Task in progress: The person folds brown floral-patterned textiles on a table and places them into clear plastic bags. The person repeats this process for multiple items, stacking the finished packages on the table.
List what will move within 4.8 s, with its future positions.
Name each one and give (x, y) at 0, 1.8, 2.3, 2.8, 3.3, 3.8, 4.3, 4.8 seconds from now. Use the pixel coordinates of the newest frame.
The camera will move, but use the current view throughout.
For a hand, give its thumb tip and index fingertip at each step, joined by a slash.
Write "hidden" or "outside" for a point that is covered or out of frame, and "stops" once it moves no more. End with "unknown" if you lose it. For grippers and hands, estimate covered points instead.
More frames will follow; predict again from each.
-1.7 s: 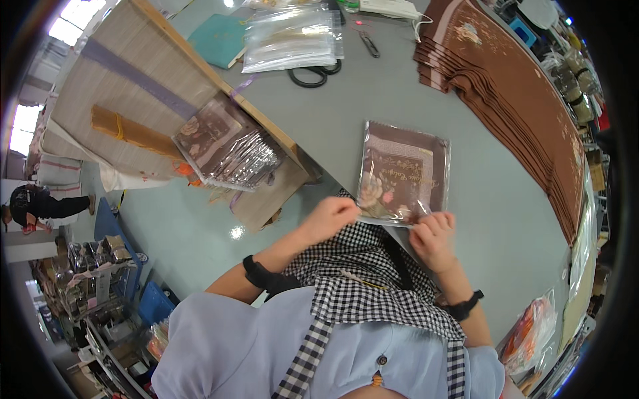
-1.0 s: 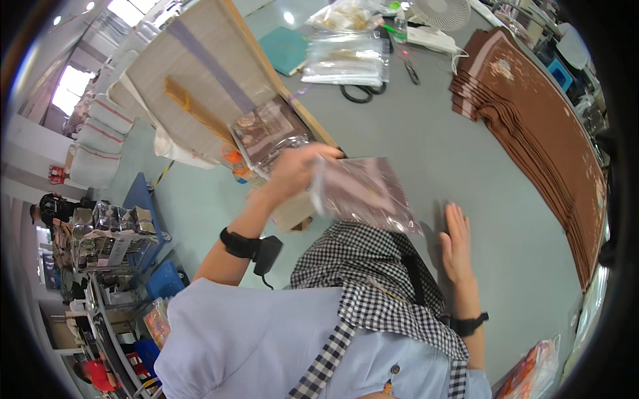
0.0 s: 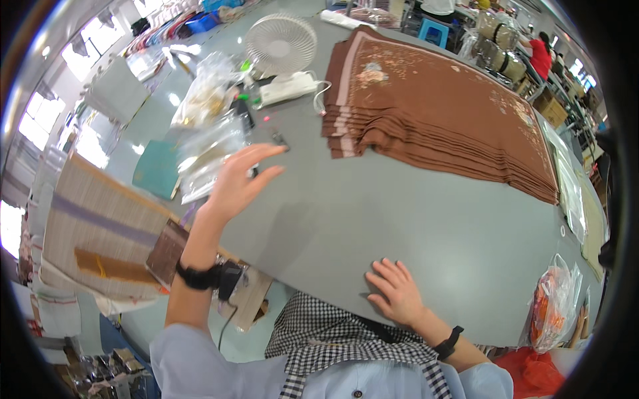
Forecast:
brown floral scarf: (449, 105) (443, 170) (422, 178) (451, 46) (412, 267) (395, 253) (394, 253) (435, 160)
left hand: (273, 174)/(273, 154) (282, 230)/(287, 226) (301, 20)/(272, 25) unknown

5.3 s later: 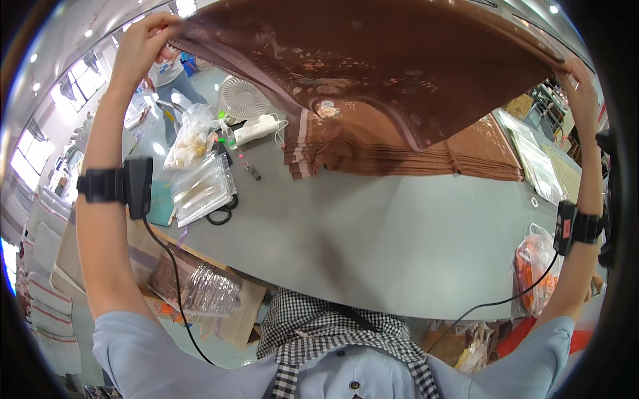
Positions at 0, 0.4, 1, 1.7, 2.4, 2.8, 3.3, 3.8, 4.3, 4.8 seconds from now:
brown floral scarf: (369, 65) (352, 206) (353, 241) (351, 256) (362, 250) (340, 249) (332, 254) (348, 241) (357, 254) (357, 262)
left hand: (172, 28)/(179, 25) (161, 208)/(166, 201) (252, 219)/(253, 218) (231, 270)/(236, 263) (282, 229)/(286, 216) (384, 289)/(384, 261) (277, 274)/(263, 271) (351, 256)/(340, 223) (363, 290)/(361, 249) (321, 265)/(332, 261)
right hand: (560, 70)/(563, 64) (541, 251)/(548, 245) (465, 245)/(462, 245) (472, 298)/(466, 291) (448, 227)/(456, 221) (405, 228)/(412, 204) (360, 238)/(368, 216) (357, 254)/(358, 239) (392, 256)/(392, 244) (324, 275)/(332, 238)

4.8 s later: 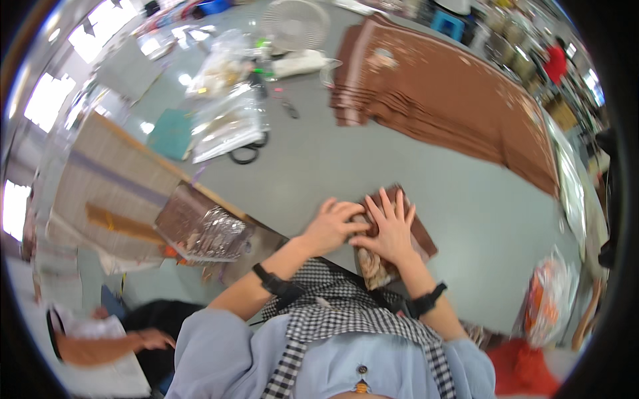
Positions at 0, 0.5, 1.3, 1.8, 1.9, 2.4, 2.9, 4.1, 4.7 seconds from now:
brown floral scarf: (391, 234) (431, 235) (410, 255) (416, 261) (398, 269) (391, 251) (383, 228) (337, 198) (332, 196)
clear plastic bag: (228, 125) (230, 119) (368, 194) (378, 186) (372, 184) (370, 188) (358, 187) (337, 198) (332, 196)
left hand: (353, 229)/(365, 226) (221, 150)/(225, 151) (370, 243)/(367, 238) (343, 218)/(345, 211) (343, 204)/(342, 198) (335, 221)/(342, 198) (342, 230)/(356, 209) (366, 217)/(374, 193) unknown
right hand: (353, 240)/(369, 200) (416, 220)/(413, 205) (385, 235)/(381, 218) (363, 233)/(363, 222) (343, 245)/(340, 236) (345, 228)/(349, 216) (326, 210)/(326, 183) (349, 257)/(341, 229) (351, 246)/(361, 215)

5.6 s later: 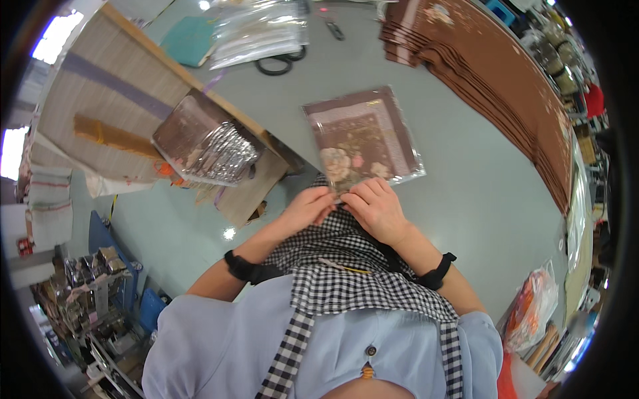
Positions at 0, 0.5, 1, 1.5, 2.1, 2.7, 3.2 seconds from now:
brown floral scarf: (363, 142) (343, 151) (194, 151) (194, 135) (194, 114) hidden hidden
clear plastic bag: (363, 142) (343, 151) (194, 151) (194, 135) (194, 114) hidden hidden
brown floral scarf: (504, 70) (504, 70) (504, 70) (504, 70) (500, 67) (493, 63) (480, 89)
left hand: (332, 197)/(332, 209) (274, 155)/(283, 163) (161, 160)/(167, 150) (218, 161)/(190, 126) (400, 30)/(402, 27) outside (292, 44)/(291, 61)
right hand: (352, 208)/(348, 200) (373, 232)/(375, 219) (385, 199)/(384, 174) (390, 206)/(388, 180) (491, 163)/(488, 155) (525, 112)/(526, 108) (523, 143)/(524, 131)

